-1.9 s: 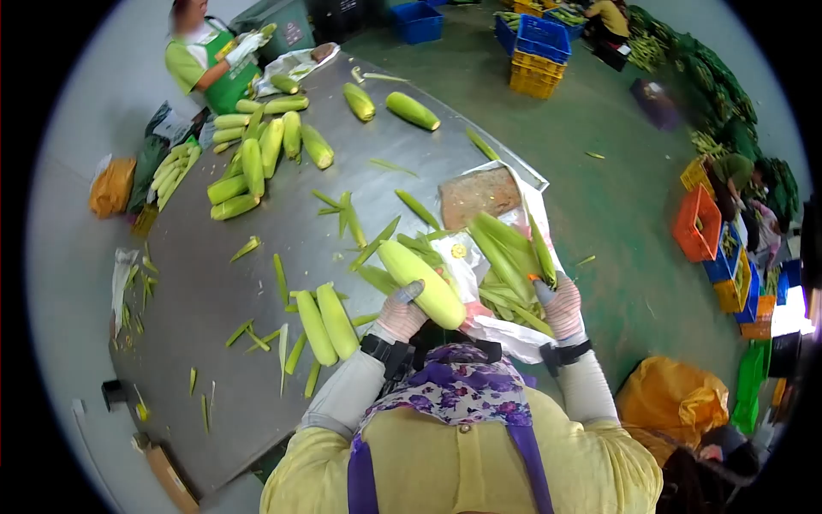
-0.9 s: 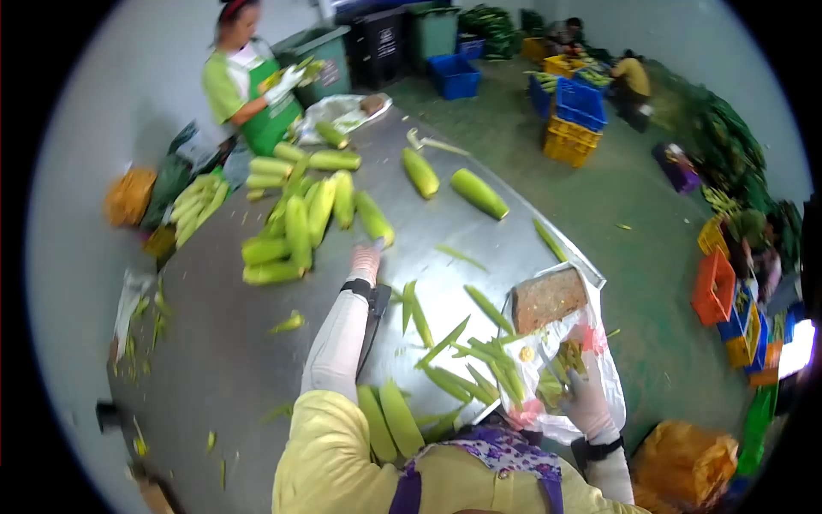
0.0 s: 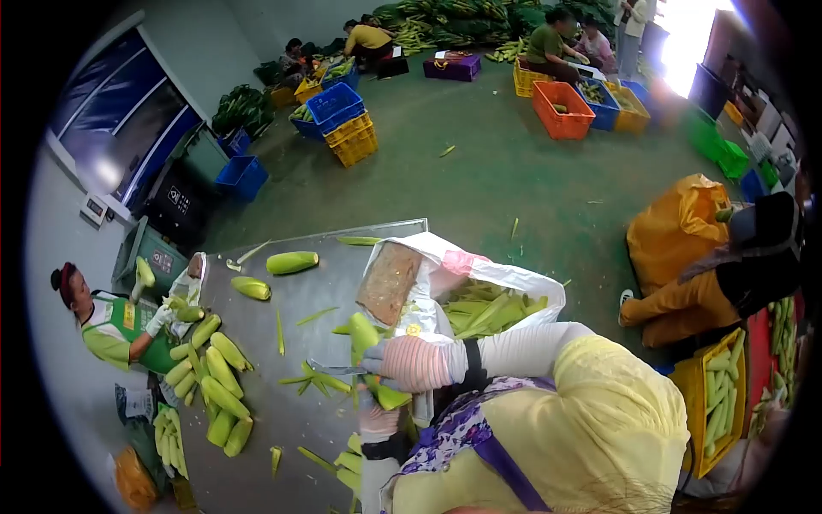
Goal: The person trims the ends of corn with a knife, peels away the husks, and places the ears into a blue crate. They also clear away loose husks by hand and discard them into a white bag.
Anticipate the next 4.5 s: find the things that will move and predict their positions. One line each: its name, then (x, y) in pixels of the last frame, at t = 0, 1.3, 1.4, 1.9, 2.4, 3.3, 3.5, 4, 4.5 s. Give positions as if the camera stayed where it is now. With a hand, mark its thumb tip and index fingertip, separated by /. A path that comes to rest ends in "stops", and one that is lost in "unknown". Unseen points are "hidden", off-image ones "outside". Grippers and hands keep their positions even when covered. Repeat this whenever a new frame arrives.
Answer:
curved knife: (337, 370) (438, 405) (435, 403) (364, 377) (412, 389) (467, 264) (459, 290) (429, 379) (449, 362)
green ear of corn: (374, 360) (415, 389) (413, 389) (366, 372) (381, 376) (393, 397) (385, 393) stops
strip of corn husk: hidden hidden hidden hidden hidden (448, 291) (470, 296) hidden hidden
left hand: (361, 385)/(369, 365) (404, 402)/(426, 385) (403, 401)/(426, 384) (400, 380)/(377, 361) (372, 373)/(391, 354) (376, 412)/(409, 384) (376, 409)/(400, 372) (397, 398)/(404, 363) (429, 393)/(410, 375)
right hand: (386, 383)/(370, 364) (736, 444)/(696, 511) (731, 436)/(689, 501) (423, 403)/(407, 372) (452, 380)/(430, 362) (474, 278)/(470, 262) (467, 326)/(453, 300) (452, 387)/(424, 367) (440, 364)/(421, 354)

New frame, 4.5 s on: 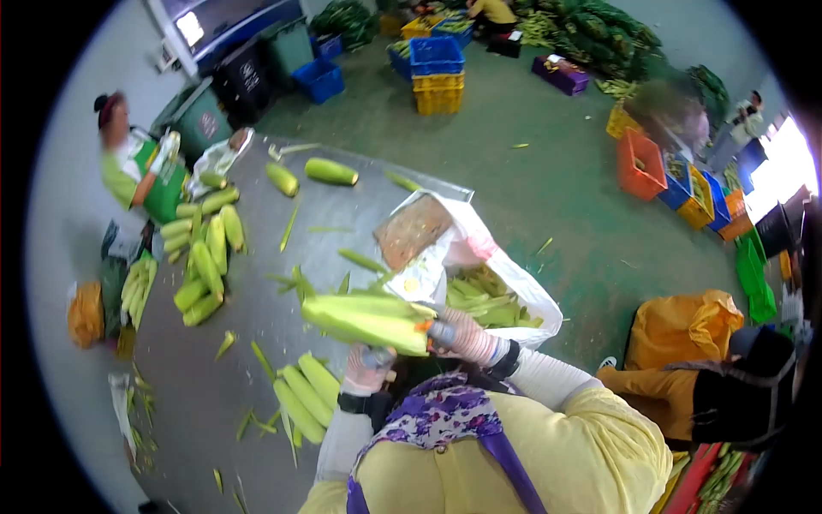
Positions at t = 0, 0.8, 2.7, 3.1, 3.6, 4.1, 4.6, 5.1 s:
curved knife: (434, 326) (435, 295) hidden (313, 212) (342, 291) (376, 334) (456, 205) (400, 330)
green ear of corn: (369, 323) (394, 323) hidden hidden (285, 423) stops
green ear of corn: (331, 171) (331, 171) hidden (293, 230) (335, 315) (383, 314) (371, 349) (362, 328)
left hand: (401, 347)/(392, 322) (410, 332)/(404, 310) unknown
right hand: (426, 323)/(412, 307) (434, 314)/(444, 293) unknown

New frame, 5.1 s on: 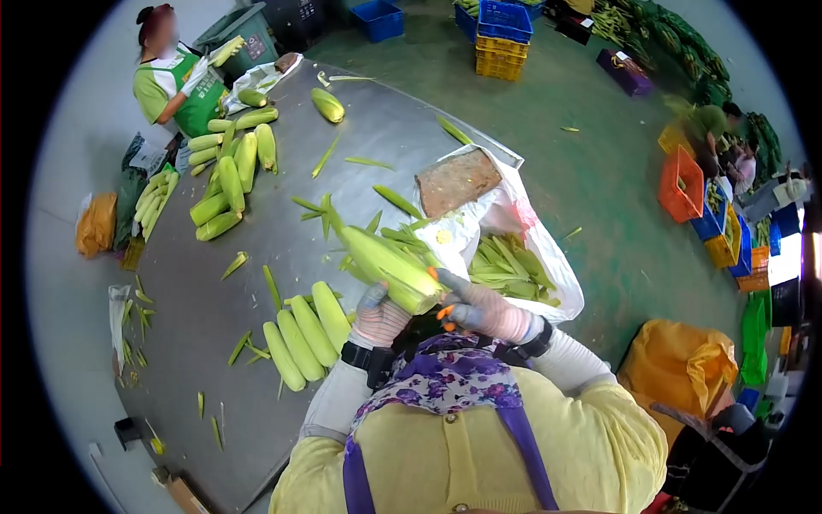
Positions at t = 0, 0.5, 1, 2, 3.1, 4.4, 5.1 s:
curved knife: (434, 280) (432, 251) (438, 235) (448, 209) (374, 232) hidden (450, 244)
green ear of corn: (390, 270) (381, 292) (403, 281) (313, 320) stops
green ear of corn: (218, 226) (218, 226) (218, 226) (218, 226) (304, 219) (395, 266) (393, 262)
bunch of green corn husks: hidden (390, 258) (433, 238) hidden hidden hidden hidden
left hand: (381, 283)/(401, 255) (401, 322)/(404, 271) (390, 280)/(409, 264) (220, 239)/(218, 234) (290, 221)/(305, 216) (362, 266)/(412, 254) (409, 291)/(411, 241)
right hand: (451, 311)/(438, 270) (457, 282)/(437, 269) (484, 278)/(485, 246) (453, 238)/(463, 210) (395, 261)/(396, 226) (504, 262)/(506, 236) (464, 278)/(452, 256)

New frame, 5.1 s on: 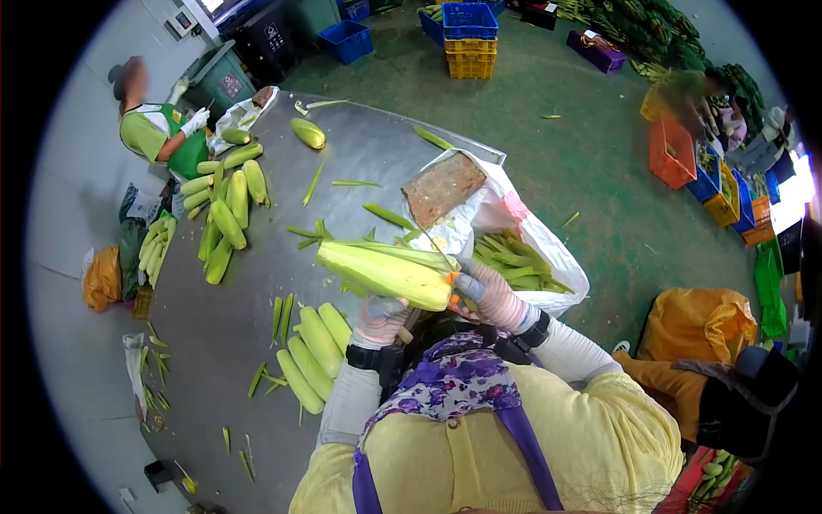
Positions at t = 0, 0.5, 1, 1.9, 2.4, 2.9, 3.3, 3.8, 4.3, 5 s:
curved knife: (438, 249) (422, 261) (422, 261) (457, 251) (493, 227) (483, 233) (457, 232) (492, 228) (515, 225) (472, 234)
green ear of corn: (385, 275) (404, 278) (417, 280) (437, 284) (427, 265) (444, 271) (456, 277) (426, 261) (288, 351) (309, 358)
left hand: (404, 300)/(401, 252) (444, 312)/(432, 267) (457, 309)/(442, 273) (451, 304)/(435, 266) (419, 254)/(401, 246) (425, 261)/(418, 237) (453, 278)/(443, 242) (406, 252)/(403, 239) (286, 328)/(277, 329) (223, 263)/(216, 257)
right hand: (455, 280)/(442, 261) (435, 290)/(440, 270) (452, 289)/(456, 277) (454, 270)/(452, 254) (484, 253)/(477, 247) (479, 251)/(480, 233) (468, 264)/(471, 251) (531, 213)/(520, 213) (514, 248)/(520, 238) (478, 258)/(488, 247)

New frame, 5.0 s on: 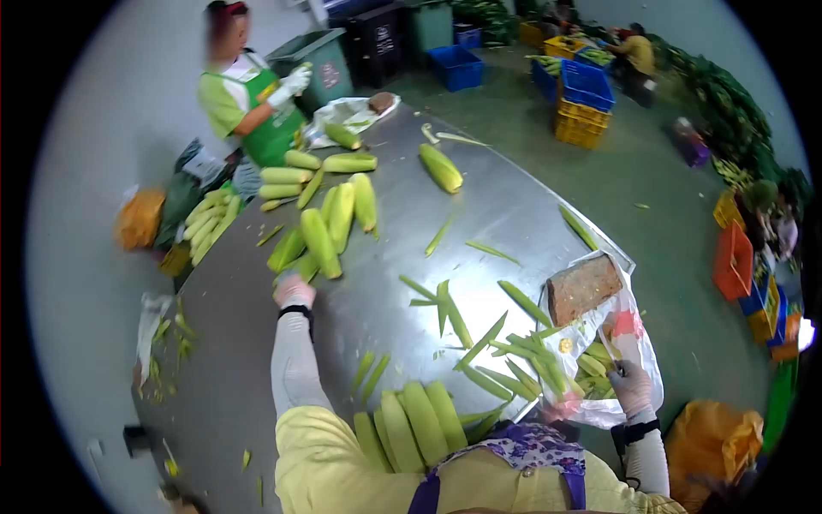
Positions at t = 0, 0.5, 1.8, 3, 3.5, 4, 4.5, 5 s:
curved knife: (609, 350) (588, 347) hidden (595, 376) (615, 367) (631, 375) (665, 346) (633, 351)
green ear of corn: (299, 271) (337, 339) (580, 436) (577, 428) (595, 421) (594, 408) (601, 394) (554, 423)
bunch of green corn husks: hidden hidden hidden hidden hidden (599, 380) (624, 356) hidden
left hand: (298, 292)/(288, 281) (345, 353)/(320, 341) (540, 430)/(559, 412) (592, 451)/(583, 399) (607, 435)/(605, 400) (581, 417)/(572, 388) (592, 404)/(590, 375) (546, 415)/(546, 401)
right hand: (610, 375)/(618, 364) (585, 374)/(593, 344) (640, 337)/(640, 325) (596, 415)/(580, 392) (605, 398)/(593, 384) (612, 404)/(609, 388) (639, 375)/(638, 364) (627, 377)/(636, 357)

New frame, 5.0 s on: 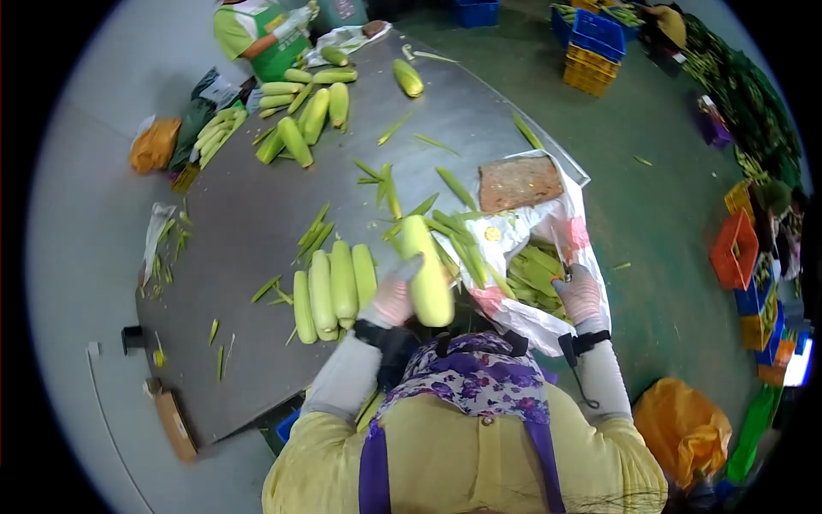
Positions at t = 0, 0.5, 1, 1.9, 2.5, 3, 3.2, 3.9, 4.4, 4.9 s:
curved knife: (563, 254) (197, 381) (202, 265) (301, 189) (390, 235) (422, 243) (439, 243) (472, 282) (450, 264) hidden
green ear of corn: (425, 271) (301, 286) (302, 299) stops
green ear of corn: (294, 141) (294, 141) (294, 141) (320, 158) (345, 185) (436, 240) (441, 253) (450, 256) (461, 268) (442, 265)
left hand: (416, 258)/(433, 257) (310, 294)/(291, 284) (300, 212)/(290, 197) (331, 174)/(314, 173) (328, 181)/(355, 181) (417, 223)/(450, 224) (427, 228)/(443, 226) (428, 242)/(456, 240) (444, 250)/(472, 254) (396, 255)/(458, 265)
right hand: (552, 281)/(568, 265) (304, 400)/(306, 375) (248, 315)/(256, 306) (295, 201)/(306, 205) (414, 250)/(409, 218) (451, 276)/(455, 237) (462, 276)/(461, 239) (476, 299)/(485, 255) (474, 292)/(475, 263) (569, 255)/(581, 242)

